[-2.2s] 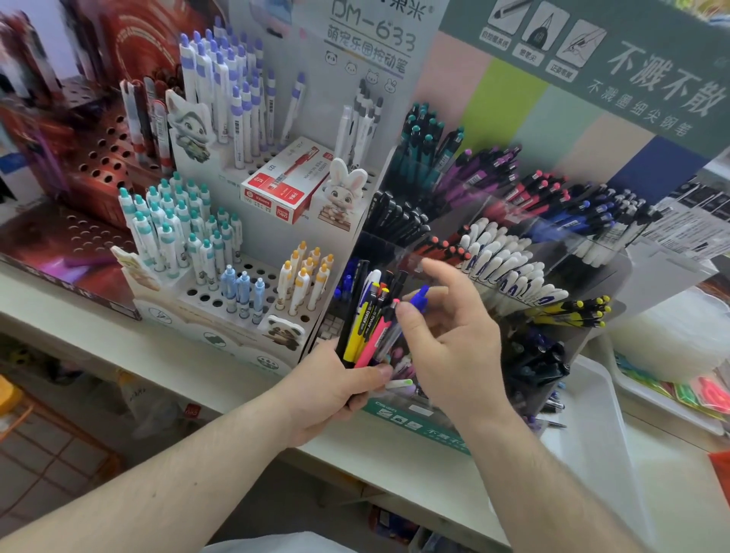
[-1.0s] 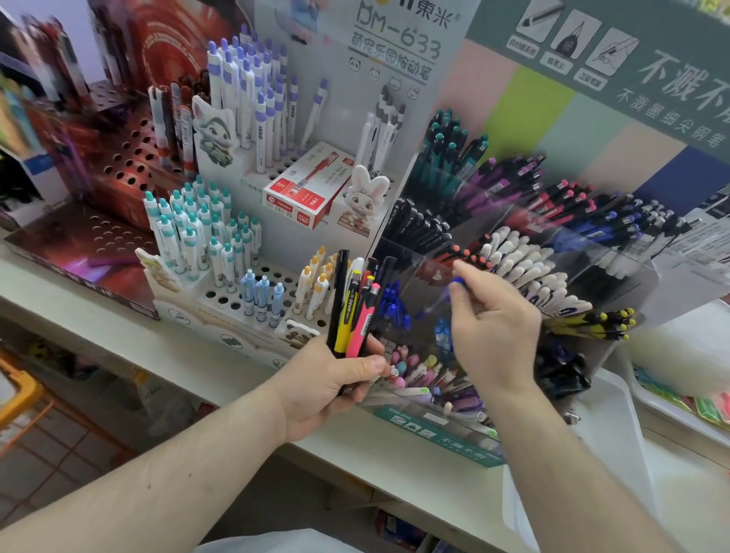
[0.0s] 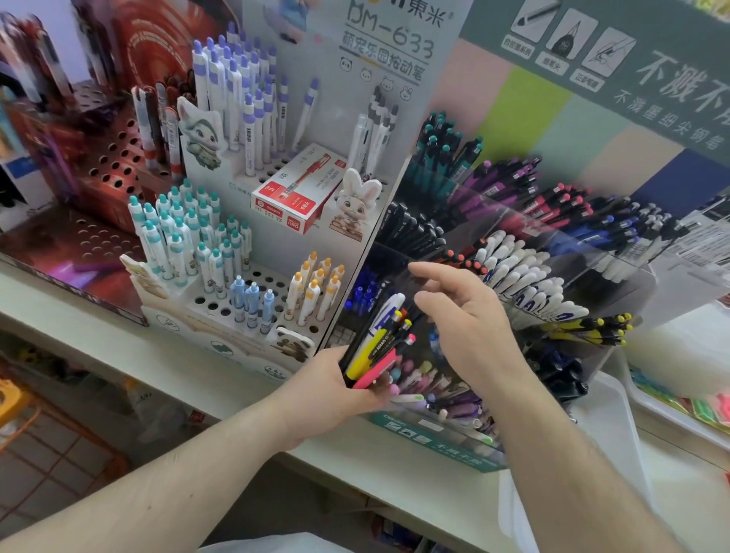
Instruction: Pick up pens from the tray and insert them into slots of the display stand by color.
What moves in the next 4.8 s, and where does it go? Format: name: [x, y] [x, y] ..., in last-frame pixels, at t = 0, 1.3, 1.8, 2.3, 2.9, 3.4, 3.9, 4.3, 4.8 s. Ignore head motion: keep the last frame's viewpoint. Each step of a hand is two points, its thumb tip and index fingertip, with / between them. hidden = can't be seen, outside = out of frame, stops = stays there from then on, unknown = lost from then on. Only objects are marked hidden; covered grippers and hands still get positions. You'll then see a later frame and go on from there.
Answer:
bunch of assorted pens: [376, 344] [384, 336] [344, 297] [334, 284] [351, 285] [327, 272] [335, 283] [347, 297] [357, 309]
pair of black pens: hidden [425, 326] [442, 307] [441, 309] [442, 322] [431, 290] [482, 188] hidden hidden
orange pen: hidden hidden hidden hidden [367, 272] [341, 266] hidden hidden hidden
yellow and black pen: hidden hidden [363, 298] [348, 281] [358, 283] [328, 266] [345, 279] [361, 297] [373, 311]
yellow and black pen: [367, 351] [377, 338] [328, 297] [321, 280] hidden hidden hidden [333, 298] [345, 306]
left hand: [399, 389]/[394, 378] [400, 377]/[399, 378] [379, 322]/[378, 344] [371, 310]/[381, 307] [387, 322]/[408, 318] [354, 288]/[385, 286] [365, 315]/[383, 306] [371, 331]/[392, 329] [387, 348]/[403, 345]
right hand: [417, 290]/[403, 264] [443, 292]/[438, 296] [509, 283]/[497, 286] [505, 293]/[492, 301] [480, 298]/[477, 290] [487, 268]/[487, 267] [531, 157]/[537, 155] [398, 193]/[409, 218] [429, 200]/[424, 182]

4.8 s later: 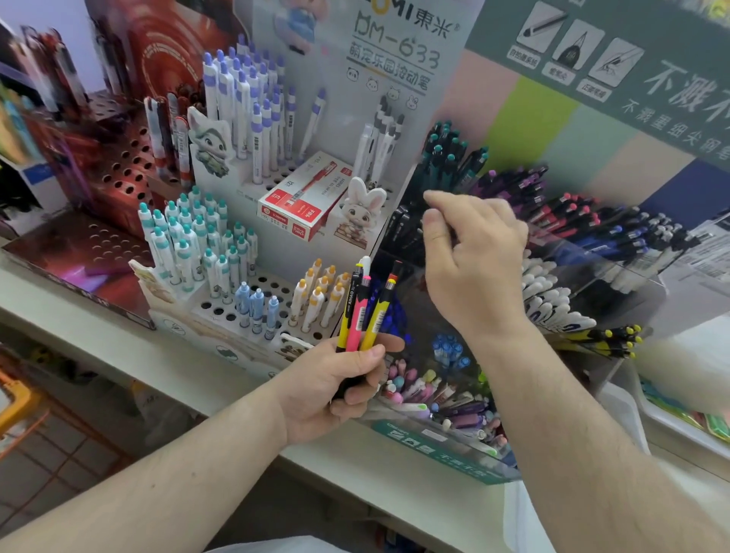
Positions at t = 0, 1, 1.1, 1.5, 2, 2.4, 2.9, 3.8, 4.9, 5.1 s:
bunch of assorted pens: [360, 317] [354, 324] [354, 326] [354, 331] [368, 342] [375, 344] [381, 342] [389, 351] [385, 338] [396, 336]
orange pen: hidden [431, 341] [429, 344] [500, 297] [501, 267] hidden hidden hidden hidden hidden
yellow and black pen: [376, 319] [368, 320] [368, 324] [366, 330] [380, 345] [387, 350] [393, 348] [456, 370] [477, 375] [475, 377]
yellow and black pen: [348, 314] [342, 319] [341, 321] [341, 328] [355, 336] [362, 341] [368, 339] [381, 347] [467, 350] [469, 359]
white pen with blue clip: hidden hidden hidden hidden hidden hidden hidden [401, 331] [383, 321] [391, 318]
pink and black pen: hidden hidden hidden hidden hidden hidden hidden [392, 355] [388, 342] [398, 342]
left hand: [389, 357]/[406, 354] [396, 346]/[414, 345] [395, 352]/[411, 348] [384, 363]/[397, 363] [391, 379]/[407, 379] [395, 383]/[411, 385] [402, 382]/[415, 385] [419, 372]/[415, 390] [411, 371]/[409, 371] [417, 361]/[438, 361]
right hand: [433, 209]/[428, 191] [488, 323]/[486, 320] [482, 327]/[486, 323] [572, 302]/[593, 304] [537, 263]/[550, 256] [447, 269]/[467, 241] [432, 285]/[461, 253] [491, 342]/[479, 312] [517, 333]/[501, 350] [517, 340]/[503, 358]

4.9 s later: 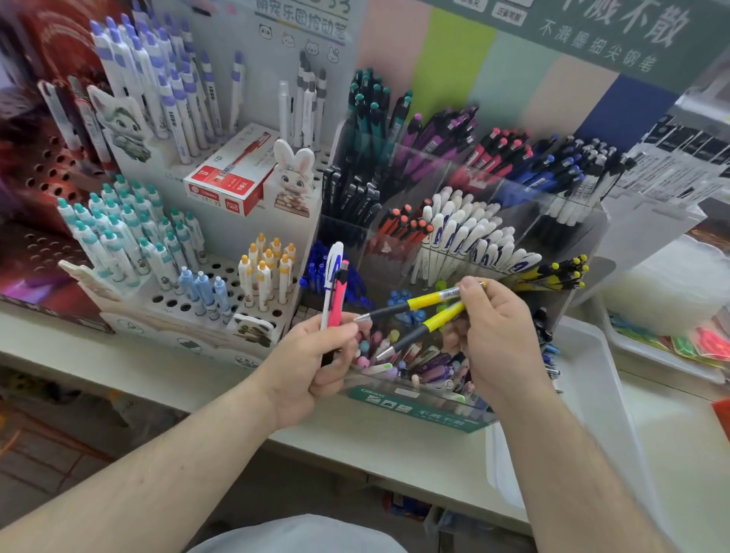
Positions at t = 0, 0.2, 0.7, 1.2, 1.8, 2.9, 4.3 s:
bunch of assorted pens: [334, 302] [343, 297] [361, 296] [402, 299] [427, 304] hidden hidden
yellow and black pen: [431, 325] [431, 328] [445, 329] [491, 329] [574, 254] hidden hidden
yellow and black pen: [420, 302] [423, 311] [441, 317] [488, 320] [579, 247] hidden hidden
white pen with blue clip: [331, 285] [336, 280] [354, 279] [397, 284] [423, 291] [439, 316] [526, 252]
pink and black pen: [338, 306] [346, 303] [366, 303] [405, 306] [430, 309] [435, 337] [403, 304]
left hand: [363, 330]/[364, 331] [366, 319]/[389, 316] [391, 325]/[412, 313] [429, 327]/[445, 317] [453, 331]/[465, 329] [451, 353]/[459, 367] [422, 334]/[439, 327]
right hand: [465, 278]/[451, 297] [467, 285]/[454, 305] [481, 305]/[467, 316] [527, 302]/[534, 303] [616, 228]/[612, 226] [446, 286]/[460, 255] [539, 240]/[539, 219]

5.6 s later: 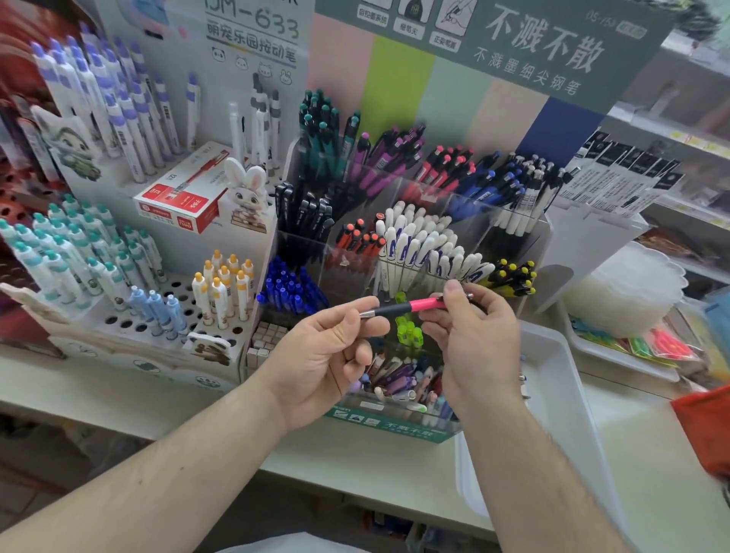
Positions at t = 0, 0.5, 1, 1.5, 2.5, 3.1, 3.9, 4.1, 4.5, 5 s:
pink and black pen: [416, 306] [493, 189] [440, 157] hidden hidden hidden hidden hidden hidden hidden
handful of mixed pens: hidden hidden hidden hidden [503, 369] [503, 369] [495, 376] [501, 382] [523, 423] [523, 435]
left hand: [359, 319]/[382, 305] [355, 314]/[386, 305] [355, 321]/[379, 311] [361, 335]/[384, 319] [459, 371]/[466, 351] [476, 381]/[470, 361] [463, 381]/[461, 365] [454, 379]/[459, 364] [458, 388]/[463, 373] [464, 397]/[467, 382]
right hand: [453, 282]/[457, 283] [525, 179]/[570, 161] [450, 141]/[472, 112] [411, 172]/[431, 124] [516, 382]/[514, 356] [480, 402]/[480, 332] [480, 400]/[470, 358] [484, 389]/[478, 363] [485, 416]/[492, 390] [477, 418]/[490, 412]

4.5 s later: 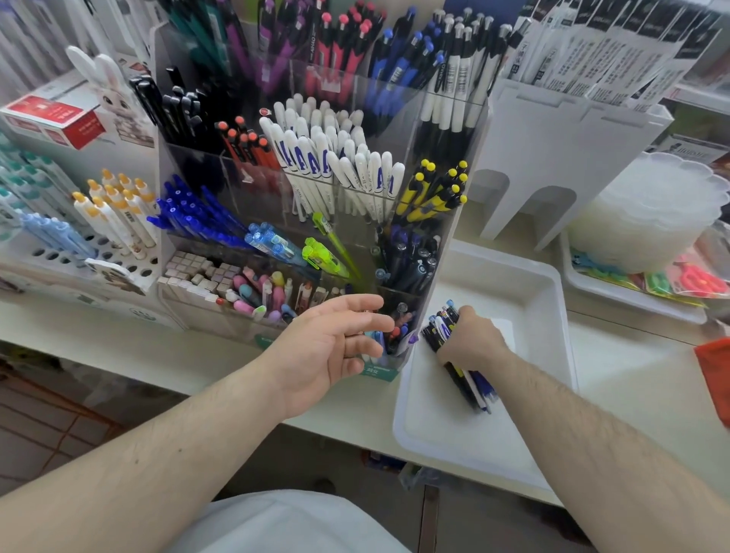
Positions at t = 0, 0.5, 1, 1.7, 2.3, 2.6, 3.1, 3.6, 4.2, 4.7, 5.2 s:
handful of mixed pens: [460, 359] [457, 372] [448, 377] [196, 345] outside outside outside outside outside outside [9, 130]
yellow and black pen: hidden hidden hidden hidden hidden [205, 301] [223, 295] [150, 310] [256, 213] [463, 145] [431, 165]
yellow and black pen: hidden hidden hidden hidden hidden hidden hidden hidden [253, 187] [463, 125] [432, 156]
left hand: [373, 317]/[385, 302] [382, 327]/[393, 312] [364, 328]/[378, 314] [326, 416]/[370, 378] [239, 383]/[251, 366] [220, 352]/[226, 330] [215, 311]/[212, 304] [230, 300]/[216, 281] [231, 281]/[232, 252] [265, 272]/[245, 252] [279, 274]/[250, 250]
right hand: [448, 357]/[460, 331] [436, 358]/[457, 353] [449, 361]/[462, 361] [306, 323]/[331, 309] [157, 295]/[218, 254] [172, 253]/[208, 231] [258, 224]/[211, 202] [158, 232]/[161, 231] [305, 140]/[272, 134] [542, 105]/[538, 108] [460, 106]/[468, 119]

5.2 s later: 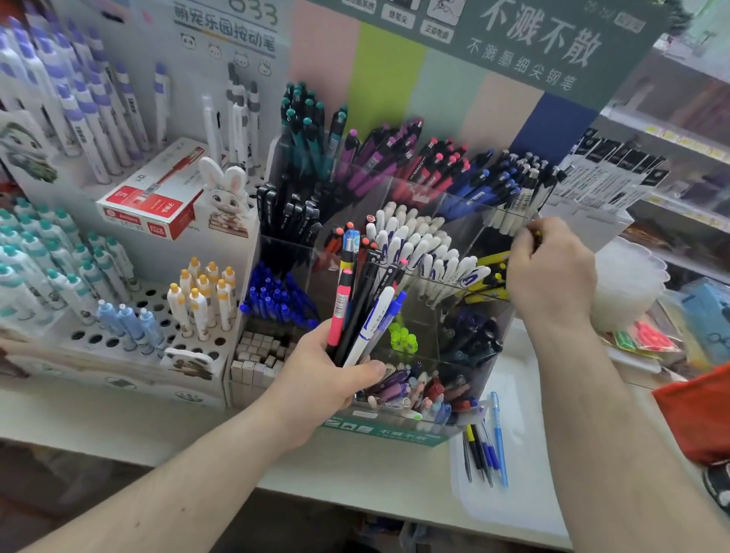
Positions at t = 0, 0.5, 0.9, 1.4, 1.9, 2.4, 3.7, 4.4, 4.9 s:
handful of mixed pens: [362, 310] [355, 312] [363, 313] [365, 317] [361, 327] [350, 351] [297, 329] [266, 320] [262, 328]
yellow and black pen: [496, 262] [533, 255] hidden hidden hidden hidden hidden hidden hidden
yellow and black pen: [497, 255] [535, 247] hidden hidden hidden hidden hidden hidden hidden
bunch of black pens: hidden hidden hidden hidden [363, 312] [343, 352] [375, 263] [339, 168] hidden
left hand: [387, 364]/[382, 349] [379, 361]/[378, 333] [388, 361]/[381, 342] [389, 369]/[378, 351] [383, 386]/[380, 354] [369, 422]/[371, 391] [317, 368]/[318, 373] [289, 362]/[287, 366] [294, 366]/[290, 365]
right hand: [529, 224]/[526, 229] [566, 215]/[556, 215] [508, 224]/[500, 252] [486, 241]/[504, 253] [389, 274]/[388, 251] [336, 310]/[368, 318] [398, 189]/[402, 231] [375, 101]/[387, 137] [279, 162]/[296, 183]

